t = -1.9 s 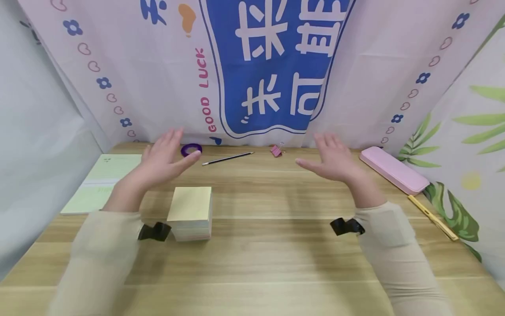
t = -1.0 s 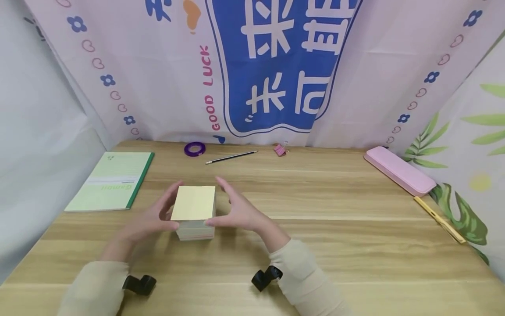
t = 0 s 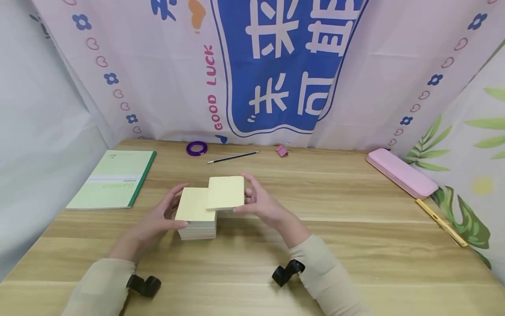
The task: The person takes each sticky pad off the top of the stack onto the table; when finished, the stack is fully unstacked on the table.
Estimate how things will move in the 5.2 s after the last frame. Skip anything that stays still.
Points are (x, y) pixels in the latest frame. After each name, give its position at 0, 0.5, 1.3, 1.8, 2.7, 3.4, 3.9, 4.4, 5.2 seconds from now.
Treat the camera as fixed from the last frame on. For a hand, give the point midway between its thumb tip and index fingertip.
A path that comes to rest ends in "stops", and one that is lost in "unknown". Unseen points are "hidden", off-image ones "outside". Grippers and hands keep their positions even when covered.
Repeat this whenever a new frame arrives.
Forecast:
yellow sticky pad: (226, 192) (232, 173) (219, 175) stops
yellow sticky pad: (195, 205) (195, 205) (195, 205) (195, 205) (206, 203) (257, 172) stops
right hand: (230, 190) (235, 173) (223, 170) (223, 180) (215, 200) (263, 174) (260, 169) (263, 168) (204, 203)

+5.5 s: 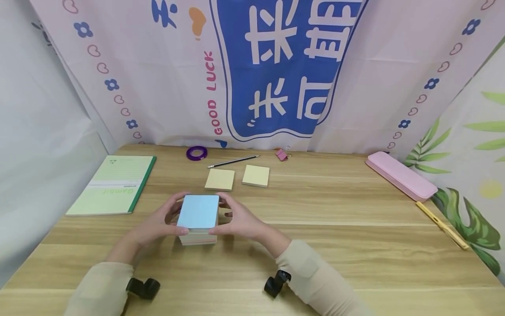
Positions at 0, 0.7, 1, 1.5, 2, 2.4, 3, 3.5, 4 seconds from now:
blue sticky pad: (198, 212) (205, 210) (227, 203) (283, 178) (290, 176) (286, 178) stops
right hand: (205, 210) (208, 209) (233, 201) (287, 179) (295, 176) (292, 174) (244, 189) (207, 209) (205, 211)

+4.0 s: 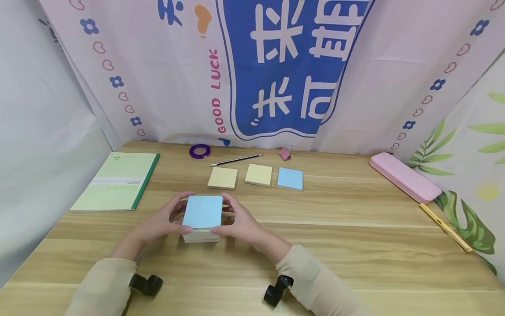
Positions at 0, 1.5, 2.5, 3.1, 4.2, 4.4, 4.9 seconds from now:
blue sticky pad: (203, 212) (323, 178) stops
green sticky pad: hidden (201, 215) (201, 215) (201, 215) (204, 215) (213, 214) (259, 202)
left hand: (187, 209) (186, 212) (187, 211) (185, 214) (189, 219) (189, 220) unknown
right hand: (209, 210) (328, 180) (313, 172) (233, 196) (210, 213) (218, 211) (265, 199)

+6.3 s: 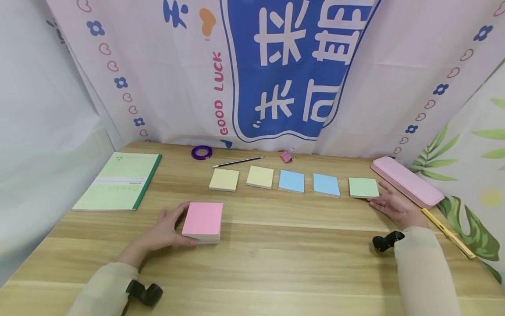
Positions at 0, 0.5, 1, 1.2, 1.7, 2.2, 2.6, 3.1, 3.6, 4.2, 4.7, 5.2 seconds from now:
pink sticky pad: (203, 219) (203, 219) (203, 219) (203, 219) (203, 219) (204, 217) (220, 216) (246, 206) stops
blue sticky pad: hidden hidden hidden hidden hidden hidden (201, 219) (201, 219) (201, 219) (201, 219) (203, 219) (213, 219)
right hand: (370, 189) (381, 181) (328, 169) (296, 174) (228, 201) (209, 216) (223, 214) (251, 204) (251, 203) (221, 212) (208, 219) (217, 218)

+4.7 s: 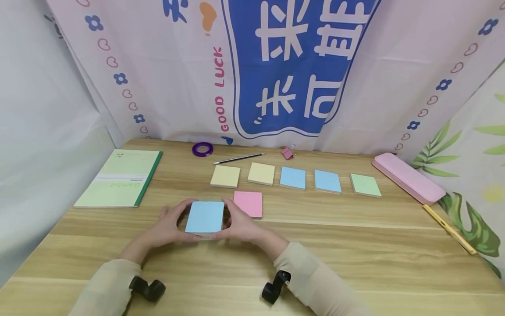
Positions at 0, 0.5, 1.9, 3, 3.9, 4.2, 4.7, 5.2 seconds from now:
blue sticky pad: (205, 217) (215, 216) (290, 205) stops
green sticky pad: hidden (200, 219) (200, 219) (205, 219) (216, 218) (233, 216) (300, 201) (337, 206)
right hand: (209, 216) (219, 215) (297, 203) (213, 215) (217, 217) (235, 213) (302, 200) (340, 204)

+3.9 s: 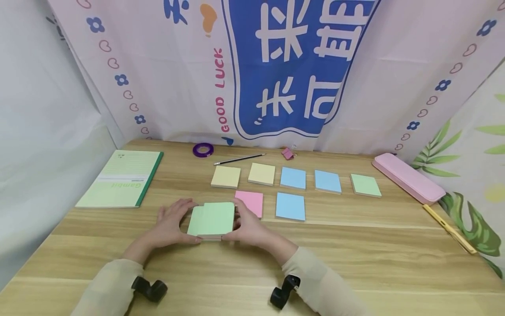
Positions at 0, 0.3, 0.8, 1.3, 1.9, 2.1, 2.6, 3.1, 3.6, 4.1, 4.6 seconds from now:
green sticky pad: (217, 218) (234, 216) (301, 201) (339, 206) stops
green sticky pad: (195, 221) (195, 221) (195, 221) (195, 221) (195, 221) (195, 221) (195, 221) (195, 221) (207, 220) (210, 220) (217, 217)
right hand: (218, 217) (235, 213) (303, 200) (341, 204) (340, 206) (341, 203) (284, 192) (221, 213) (208, 221) (209, 222) (218, 212)

